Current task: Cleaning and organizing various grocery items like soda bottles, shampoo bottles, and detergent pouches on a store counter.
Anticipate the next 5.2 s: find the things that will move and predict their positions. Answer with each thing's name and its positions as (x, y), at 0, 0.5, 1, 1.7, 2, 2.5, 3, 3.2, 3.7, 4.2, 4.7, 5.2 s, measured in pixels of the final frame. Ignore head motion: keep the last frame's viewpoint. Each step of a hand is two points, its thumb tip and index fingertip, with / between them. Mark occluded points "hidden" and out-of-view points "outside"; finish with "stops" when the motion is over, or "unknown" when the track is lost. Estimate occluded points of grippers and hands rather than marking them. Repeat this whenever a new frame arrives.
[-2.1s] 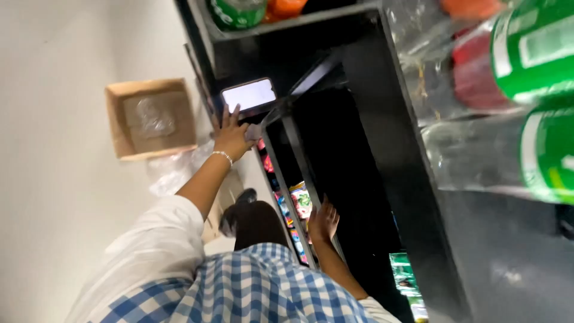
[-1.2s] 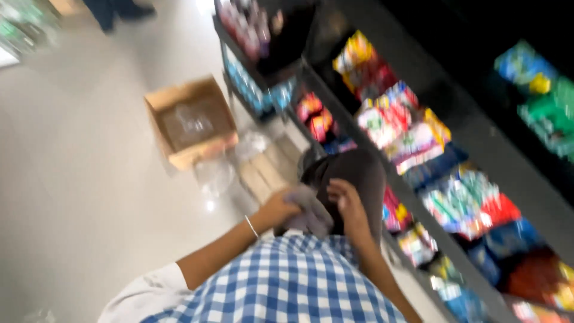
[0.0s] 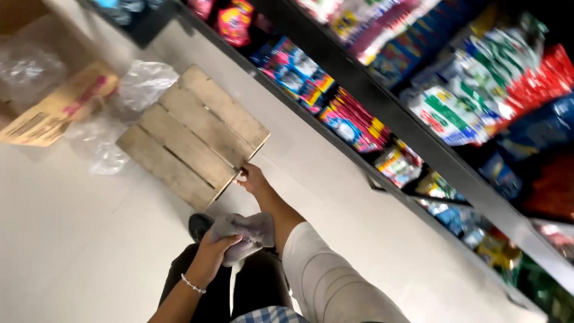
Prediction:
purple-grey cleaning cloth: (244, 235) (283, 234) (356, 223) outside outside outside outside outside outside outside outside outside
wooden slatted stool: (193, 137) (282, 174) (377, 211) (377, 211) hidden hidden hidden hidden hidden hidden hidden hidden
left hand: (238, 236)/(241, 223) (278, 233)/(281, 224) (350, 211)/(350, 194) outside outside outside outside outside outside outside outside outside
right hand: (242, 160)/(240, 163) (306, 190)/(300, 192) (392, 228)/(381, 218) outside outside outside outside outside outside outside outside outside

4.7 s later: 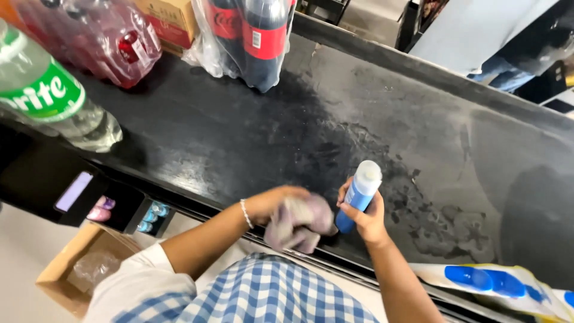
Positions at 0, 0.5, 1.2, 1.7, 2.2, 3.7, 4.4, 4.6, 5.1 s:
purple-grey cleaning cloth: (299, 223) (326, 158) (324, 170) (302, 192) (291, 226) (387, 207) (322, 165) (333, 179) (356, 197)
blue shampoo bottle with clear cap: (358, 197) (375, 194) (351, 188) (329, 216) (338, 236) hidden (402, 234) (392, 212) (368, 207)
left hand: (304, 200)/(314, 201) (334, 133)/(338, 130) (341, 145)/(337, 144) (314, 163)/(307, 166) (304, 203)/(291, 203) (391, 199)/(384, 190) (326, 165)/(334, 138) (332, 174)/(337, 146) (348, 211)/(348, 162)
right hand: (341, 208)/(347, 186) (355, 211)/(364, 192) (339, 201)/(355, 188) (326, 232)/(329, 201) (330, 246)/(327, 217) (370, 204)/(355, 187) (358, 225)/(403, 203) (357, 220)/(392, 195) (340, 206)/(360, 181)

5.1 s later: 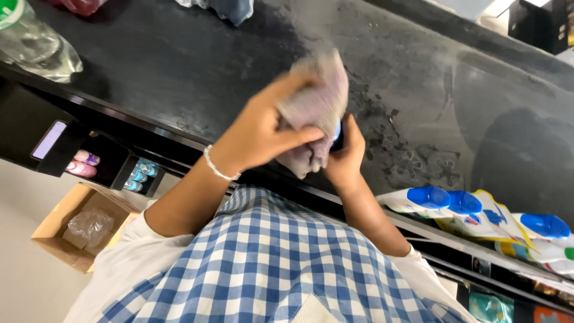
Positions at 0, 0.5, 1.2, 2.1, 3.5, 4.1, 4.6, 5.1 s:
purple-grey cleaning cloth: (314, 109) (285, 141) (291, 118) (318, 107) (341, 110) (343, 126) (358, 112) (358, 125)
blue shampoo bottle with clear cap: (336, 135) (304, 147) (312, 163) (323, 144) (366, 144) (378, 159) (382, 170) (380, 154)
left hand: (304, 123)/(306, 72) (290, 145)/(305, 111) (300, 138)/(319, 101) (326, 115)/(342, 76) (328, 136)/(347, 124) (322, 153)/(350, 115) (342, 97)/(367, 84) (358, 170)/(372, 134)
right hand: (310, 138)/(331, 110) (286, 156)/(306, 119) (308, 152)/(307, 124) (306, 143)/(317, 113) (338, 156)/(357, 121) (345, 157)/(373, 139) (349, 165)/(377, 145) (342, 154)/(385, 124)

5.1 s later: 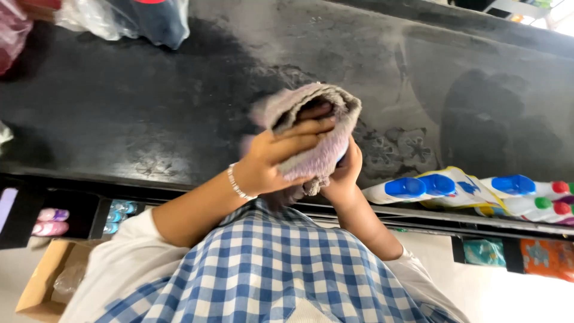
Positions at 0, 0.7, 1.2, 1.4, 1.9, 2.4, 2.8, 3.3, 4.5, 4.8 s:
purple-grey cleaning cloth: (309, 136) (266, 157) (214, 127) (233, 128) (284, 170) (250, 90) (229, 107) (246, 116) (346, 186) (349, 187)
blue shampoo bottle with clear cap: (343, 154) (299, 182) (285, 114) (296, 96) (317, 102) (311, 128) (292, 119) (212, 108) (171, 118) (171, 118)
white shampoo bottle with blue cap: (395, 191) (395, 191) (395, 191) (395, 191) (395, 191) (395, 191) (395, 191) (395, 191) (395, 191) (409, 197)
left hand: (322, 177)/(327, 140) (272, 135)/(275, 108) (211, 146)/(219, 115) (230, 145)/(224, 90) (295, 150)/(296, 131) (266, 132)/(250, 98) (304, 142)/(290, 86) (216, 122)/(195, 85) (360, 205)/(352, 183) (360, 213)/(358, 189)
right hand: (306, 161)/(341, 124) (269, 162)/(268, 132) (267, 128)/(276, 97) (287, 122)/(292, 93) (295, 121)/(312, 83) (311, 129)/(316, 108) (287, 137)/(297, 112) (268, 175)/(266, 145) (392, 203)/(433, 209) (379, 199)/(426, 203)

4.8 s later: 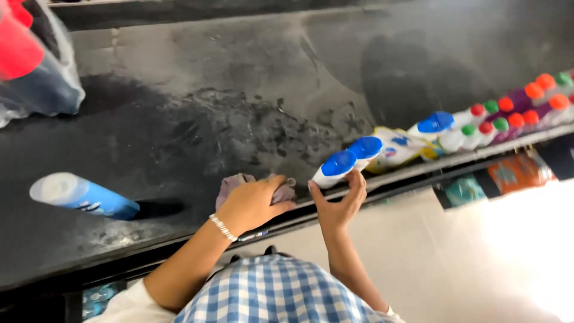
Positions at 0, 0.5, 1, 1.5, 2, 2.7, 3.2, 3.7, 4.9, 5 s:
purple-grey cleaning cloth: (251, 190) (207, 201) (203, 187) (10, 163) (153, 178) (112, 187) (179, 184) (202, 219) (161, 179) (154, 180)
white shampoo bottle with blue cap: (333, 170) (327, 169) (308, 176) (198, 151) (198, 203) (192, 171) (224, 148) (216, 164) (187, 151) (162, 181)
left hand: (292, 206)/(284, 183) (249, 206)/(242, 190) (217, 196)/(200, 166) (122, 176)/outside (181, 218)/(180, 209) (153, 175)/(127, 146) (238, 209)/(193, 157) (205, 189)/(197, 167) (193, 204)/(140, 167) (171, 206)/(159, 158)
right hand: (311, 183)/(351, 168) (302, 178)/(345, 162) (284, 188)/(321, 160) (187, 171)/(180, 131) (193, 181)/(174, 147) (185, 180)/(177, 145) (284, 132)/(232, 90) (213, 167)/(211, 113) (219, 148)/(196, 131) (211, 170)/(184, 136)

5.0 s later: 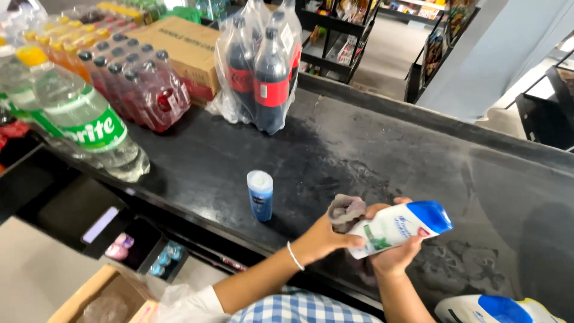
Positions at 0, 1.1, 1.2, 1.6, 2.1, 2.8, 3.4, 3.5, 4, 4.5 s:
purple-grey cleaning cloth: (348, 215) (269, 224) (269, 224) (269, 224) (269, 224) (261, 230) (410, 254) (414, 268) (398, 247) (406, 228)
blue shampoo bottle with clear cap: (260, 196) (267, 186) (262, 182) (225, 181) stops
white shampoo bottle with blue cap: (398, 228) (294, 191) (288, 188) (252, 183) (256, 187) stops
white shampoo bottle with blue cap: (484, 311) (484, 311) (484, 311) (484, 311) (484, 311) (484, 311) (484, 311) (484, 311) (479, 297) (389, 252)
left hand: (363, 243)/(361, 203) (281, 204)/(258, 160) (278, 197)/(259, 171) (238, 193)/(218, 174) (236, 198)/(219, 170) (242, 213)/(236, 207) (423, 210)/(442, 223) (430, 214)/(455, 233) (412, 208)/(427, 223) (412, 221)/(421, 207)
right hand: (418, 239)/(398, 201) (286, 202)/(290, 185) (280, 201)/(284, 184) (249, 196)/(249, 176) (256, 204)/(255, 188) (283, 209)/(283, 181) (489, 290)/(494, 286) (503, 307)/(538, 295) (469, 297)/(512, 286) (372, 233)/(383, 216)

